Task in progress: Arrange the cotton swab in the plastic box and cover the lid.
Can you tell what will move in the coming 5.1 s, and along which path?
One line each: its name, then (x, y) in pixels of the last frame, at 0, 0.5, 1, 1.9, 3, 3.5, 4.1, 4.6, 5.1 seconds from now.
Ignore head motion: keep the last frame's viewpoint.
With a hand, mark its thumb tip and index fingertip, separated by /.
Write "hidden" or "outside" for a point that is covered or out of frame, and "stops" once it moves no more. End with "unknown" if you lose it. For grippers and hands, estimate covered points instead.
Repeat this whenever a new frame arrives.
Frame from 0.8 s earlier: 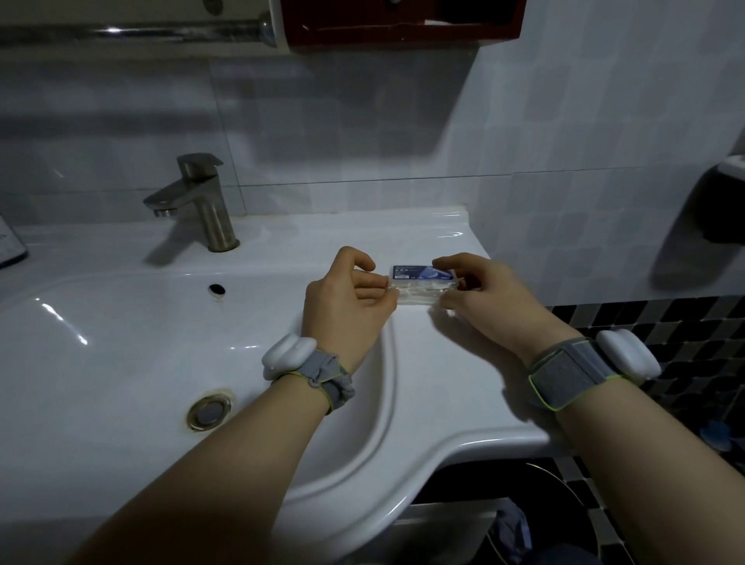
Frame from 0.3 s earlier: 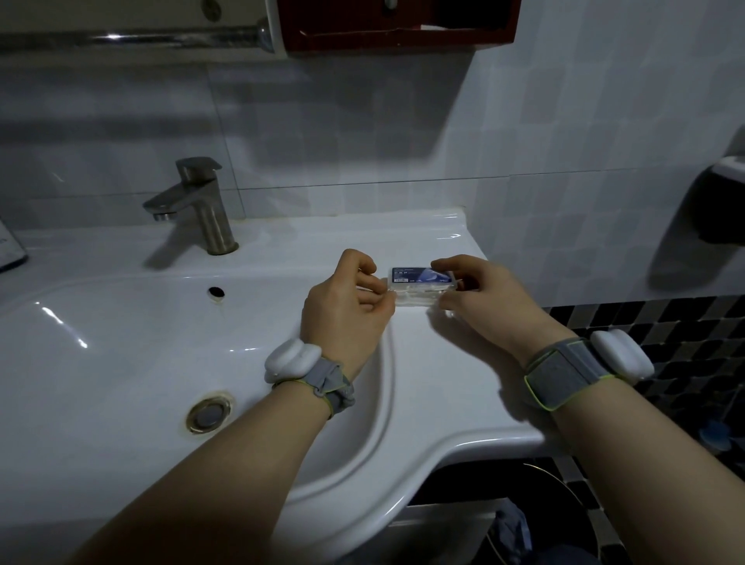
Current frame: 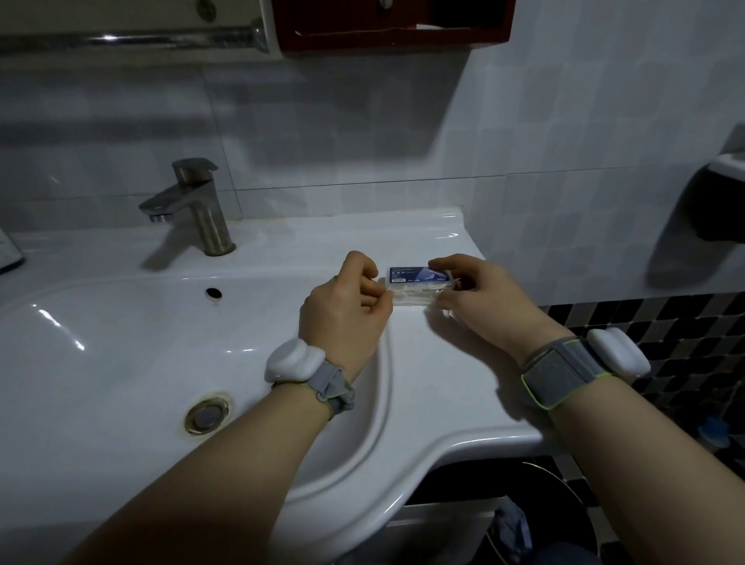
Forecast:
clear plastic cotton swab box with blue label: (418, 284) (417, 286) (412, 285) (417, 290) (417, 289) (415, 291) (416, 290) (414, 282) (419, 250)
left hand: (387, 292)/(376, 278) (389, 292)/(394, 274) (396, 297)/(396, 287) (410, 297)/(415, 276) (408, 300)/(412, 282) (412, 303)/(409, 294) (414, 298)/(420, 279) (405, 292)/(397, 284) (409, 260)/(401, 255)
right hand: (441, 300)/(425, 266) (435, 300)/(421, 269) (437, 278)/(424, 268) (437, 298)/(418, 265) (434, 305)/(412, 278) (424, 286)/(414, 278) (419, 283)/(419, 256) (426, 291)/(422, 269) (430, 257)/(424, 241)

